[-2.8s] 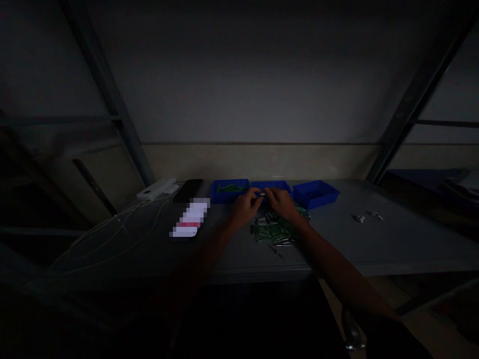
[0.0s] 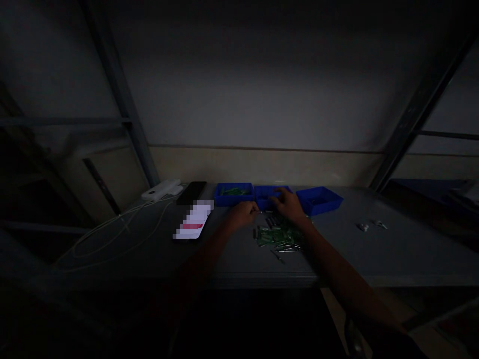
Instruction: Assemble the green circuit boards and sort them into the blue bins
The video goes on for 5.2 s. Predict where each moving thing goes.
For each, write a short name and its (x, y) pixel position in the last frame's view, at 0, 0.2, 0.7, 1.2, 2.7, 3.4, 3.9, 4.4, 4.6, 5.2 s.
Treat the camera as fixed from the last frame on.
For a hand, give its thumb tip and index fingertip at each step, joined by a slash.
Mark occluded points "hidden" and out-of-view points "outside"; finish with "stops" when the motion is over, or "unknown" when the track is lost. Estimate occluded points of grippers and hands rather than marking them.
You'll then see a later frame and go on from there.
small silver metal part: (260, 211) (261, 205) (262, 201) (263, 200) (261, 198) stops
left hand: (258, 213)/(259, 214) (259, 204)/(261, 208) (261, 201)/(261, 199) (263, 201)/(263, 203) (260, 196)/(261, 203) (259, 195)/(259, 204) (262, 200)/(262, 199) stops
right hand: (272, 198)/(273, 192) (262, 208)/(261, 203) (264, 203)/(263, 206) (262, 204)/(260, 200) (263, 200)/(263, 204) (263, 201)/(263, 201) (264, 199)/(264, 199) stops

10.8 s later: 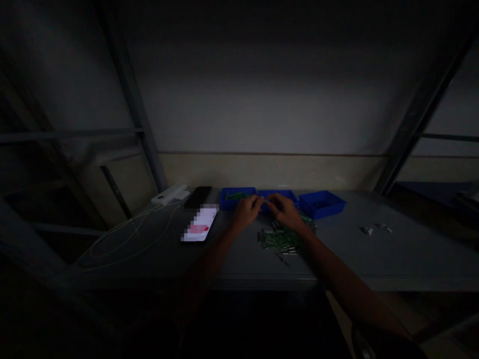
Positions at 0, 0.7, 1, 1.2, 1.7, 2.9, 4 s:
left hand: (263, 198)/(263, 207) (262, 199)/(263, 201) (265, 203)/(265, 198) (264, 200)/(265, 201) (264, 202)/(265, 200) (266, 224)/(266, 221) (262, 200)/(263, 210)
right hand: (268, 204)/(267, 202) (268, 203)/(266, 200) (271, 198)/(270, 208) (268, 203)/(267, 199) (268, 202)/(268, 203) (282, 197)/(284, 195) (267, 207)/(266, 207)

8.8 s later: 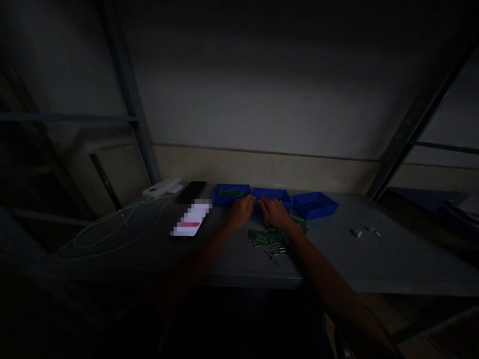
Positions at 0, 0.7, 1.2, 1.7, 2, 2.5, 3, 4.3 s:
right hand: (257, 203)/(258, 207) (255, 203)/(255, 199) (260, 198)/(261, 203) (257, 200)/(256, 201) (259, 197)/(259, 207) (258, 199)/(259, 206) (257, 202)/(257, 199) (257, 200)/(257, 197)

